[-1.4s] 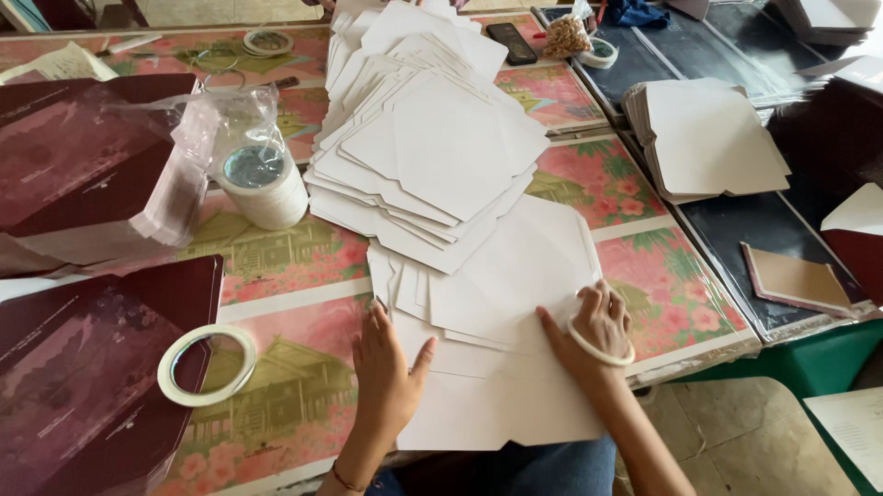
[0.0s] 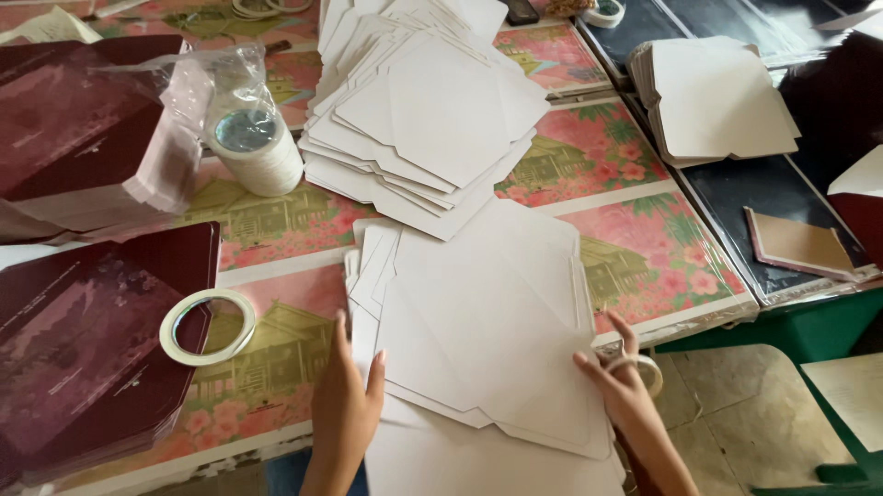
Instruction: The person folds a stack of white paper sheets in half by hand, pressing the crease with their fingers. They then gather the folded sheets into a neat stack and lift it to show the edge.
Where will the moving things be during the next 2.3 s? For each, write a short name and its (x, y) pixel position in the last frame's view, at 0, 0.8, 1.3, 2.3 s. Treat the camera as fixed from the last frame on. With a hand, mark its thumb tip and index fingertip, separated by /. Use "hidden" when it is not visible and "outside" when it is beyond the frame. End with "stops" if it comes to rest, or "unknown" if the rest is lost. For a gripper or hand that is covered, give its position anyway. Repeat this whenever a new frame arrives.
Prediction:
stack of white die-cut paper sheets: (480, 338) (591, 315) (547, 200) (447, 287)
thin white tape roll: (632, 373) (763, 383) (753, 313) (673, 311)
left hand: (383, 363)/(342, 324) (444, 352)/(392, 305) (353, 280)/(309, 211) (335, 309)/(244, 223)
right hand: (579, 364)/(591, 336) (676, 395)/(757, 310) (662, 316)/(816, 232) (591, 327)/(631, 252)

